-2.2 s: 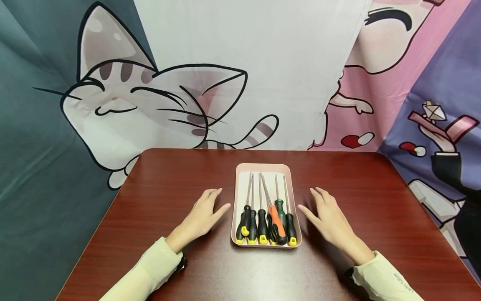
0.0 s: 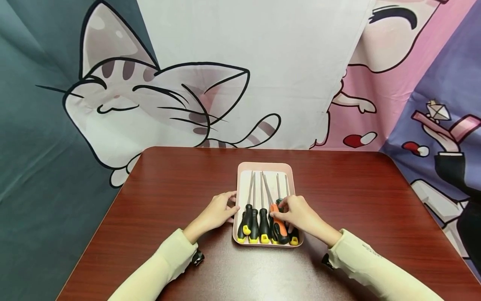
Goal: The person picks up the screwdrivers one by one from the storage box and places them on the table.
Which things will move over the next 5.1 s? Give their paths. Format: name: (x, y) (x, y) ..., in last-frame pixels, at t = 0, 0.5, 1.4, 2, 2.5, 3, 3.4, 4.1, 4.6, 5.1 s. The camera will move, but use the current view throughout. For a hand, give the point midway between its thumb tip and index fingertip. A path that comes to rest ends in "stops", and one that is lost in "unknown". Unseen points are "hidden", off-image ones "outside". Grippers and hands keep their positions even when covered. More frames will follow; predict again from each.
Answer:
orange and black screwdriver: (274, 211) (275, 211) (275, 210) (276, 210) (276, 208) (278, 206) (283, 204) (291, 202) (299, 199) (306, 198)
right hand: (275, 214) (273, 220) (276, 218) (276, 216) (276, 214) (278, 212) (283, 211) (291, 207) (300, 204) (306, 203)

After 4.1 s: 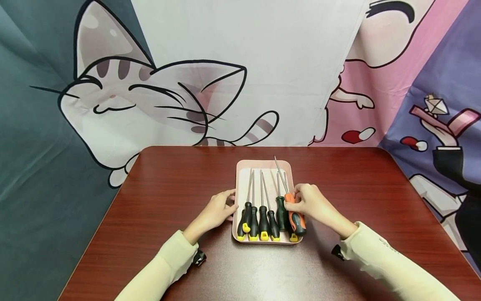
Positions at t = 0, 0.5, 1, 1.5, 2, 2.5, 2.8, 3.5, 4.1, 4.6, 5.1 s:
orange and black screwdriver: (290, 199) (299, 196) (308, 194) (313, 196) (313, 198) (314, 200) (313, 201) (309, 201) (309, 200) (304, 199) (304, 206)
right hand: (290, 205) (299, 201) (305, 200) (310, 201) (310, 205) (310, 208) (311, 210) (309, 212) (309, 213) (308, 210) (306, 200)

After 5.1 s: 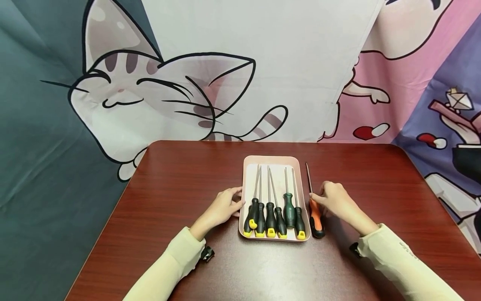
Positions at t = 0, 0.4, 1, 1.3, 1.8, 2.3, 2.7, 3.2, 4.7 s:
right hand: (315, 198) (312, 191) (304, 186) (298, 187) (291, 191) (287, 201) (286, 203) (285, 204) (282, 207)

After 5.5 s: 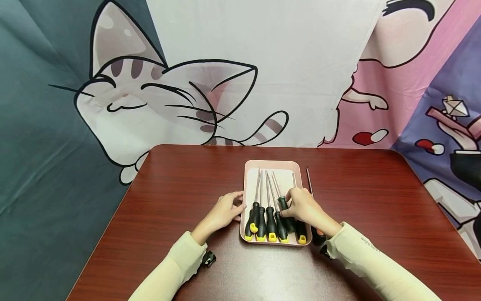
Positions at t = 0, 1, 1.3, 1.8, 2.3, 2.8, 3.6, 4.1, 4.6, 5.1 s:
dark green screwdriver: (282, 201) (284, 201) (285, 199) (288, 199) (292, 199) (297, 198) (312, 199) (320, 199) (326, 200) (331, 200)
right hand: (283, 210) (286, 209) (288, 208) (291, 208) (295, 207) (300, 207) (315, 208) (323, 209) (329, 210) (334, 209)

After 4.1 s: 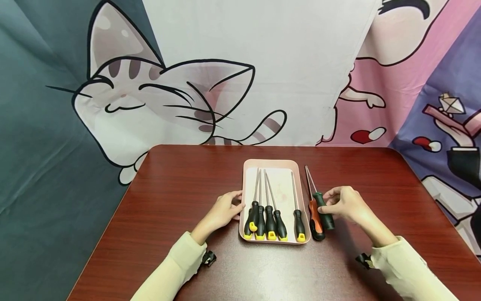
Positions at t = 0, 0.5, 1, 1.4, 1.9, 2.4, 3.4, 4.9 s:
dark green screwdriver: (319, 197) (324, 198) (329, 198) (331, 200) (329, 201) stops
right hand: (322, 207) (328, 208) (333, 207) (334, 209) (333, 210) (333, 212) (331, 210) (315, 192)

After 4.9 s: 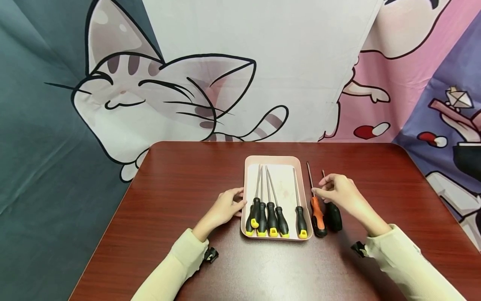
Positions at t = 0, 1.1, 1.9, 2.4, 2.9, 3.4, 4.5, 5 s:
right hand: (317, 189) (276, 192) (257, 200) (252, 205) (252, 208) (253, 208) (254, 205) (257, 202)

